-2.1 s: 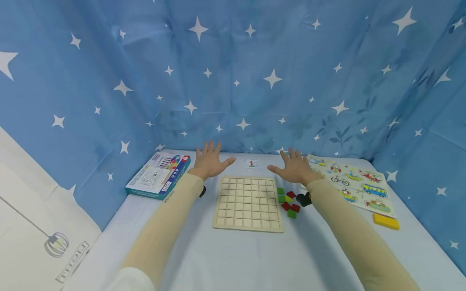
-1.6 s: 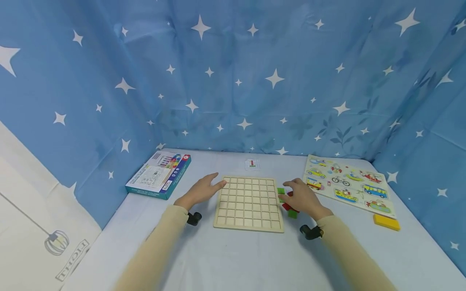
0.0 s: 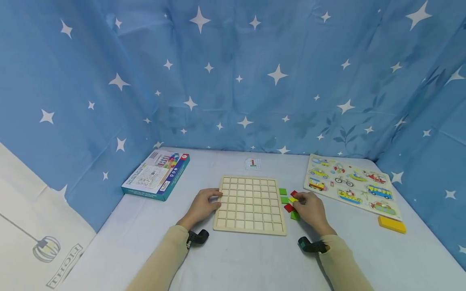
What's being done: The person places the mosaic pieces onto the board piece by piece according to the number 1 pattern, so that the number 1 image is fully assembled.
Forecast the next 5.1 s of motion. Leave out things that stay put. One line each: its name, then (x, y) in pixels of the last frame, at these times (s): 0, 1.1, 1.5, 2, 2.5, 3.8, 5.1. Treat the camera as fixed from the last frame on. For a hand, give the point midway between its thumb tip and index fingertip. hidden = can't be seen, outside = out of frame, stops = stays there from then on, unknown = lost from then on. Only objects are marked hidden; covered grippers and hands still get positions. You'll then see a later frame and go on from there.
yellow square mosaic tile: (293, 200) (285, 194) (268, 190) (250, 186) (241, 186) stops
right hand: (299, 201) (291, 196) (273, 191) (255, 187) (245, 188) (246, 188) (278, 185)

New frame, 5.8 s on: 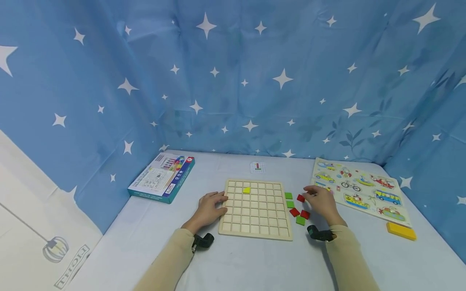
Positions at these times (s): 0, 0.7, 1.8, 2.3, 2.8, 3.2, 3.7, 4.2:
red square mosaic tile: (301, 198) (300, 198) (300, 195) (291, 192) (278, 194) (270, 194) (265, 195) (262, 193)
right hand: (308, 193) (304, 201) (305, 199) (296, 194) (281, 196) (272, 197) (268, 197) (265, 194)

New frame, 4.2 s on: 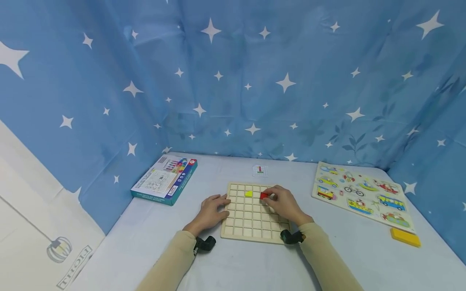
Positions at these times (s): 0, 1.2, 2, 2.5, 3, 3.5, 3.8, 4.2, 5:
right hand: (267, 197) (263, 194) (261, 195) (261, 195) (260, 195) (264, 195) (273, 194) (286, 193) (308, 210)

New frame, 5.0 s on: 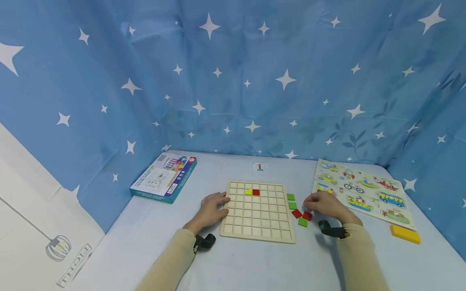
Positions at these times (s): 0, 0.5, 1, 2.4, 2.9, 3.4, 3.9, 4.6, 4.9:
red square mosaic tile: (307, 216) (307, 216) (306, 215) (301, 202) (292, 196) (278, 198) (266, 198) (259, 199) (258, 199)
right hand: (308, 207) (313, 217) (313, 219) (305, 205) (295, 199) (280, 200) (270, 200) (263, 201) (261, 200)

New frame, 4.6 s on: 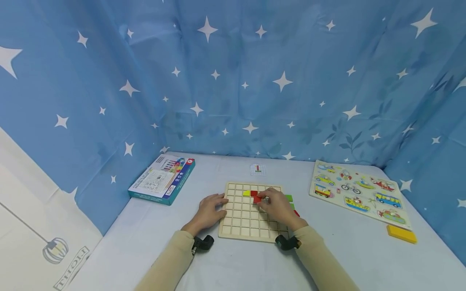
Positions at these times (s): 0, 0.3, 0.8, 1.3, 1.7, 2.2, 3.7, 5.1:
right hand: (261, 202) (259, 201) (259, 200) (258, 200) (258, 201) (258, 201) (297, 203) (301, 212)

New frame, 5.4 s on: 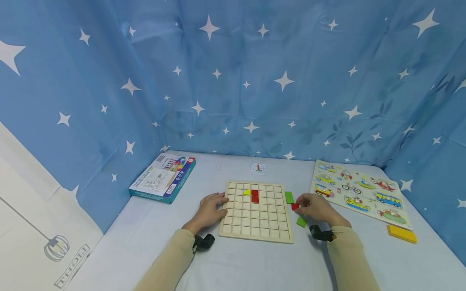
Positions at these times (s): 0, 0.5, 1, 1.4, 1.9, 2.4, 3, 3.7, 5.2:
red square mosaic tile: (295, 207) (299, 206) (298, 203) (289, 201) (276, 201) (267, 202) (259, 205) (255, 205) (255, 206)
right hand: (300, 211) (303, 209) (301, 208) (292, 204) (279, 203) (270, 205) (261, 208) (258, 207) (279, 193)

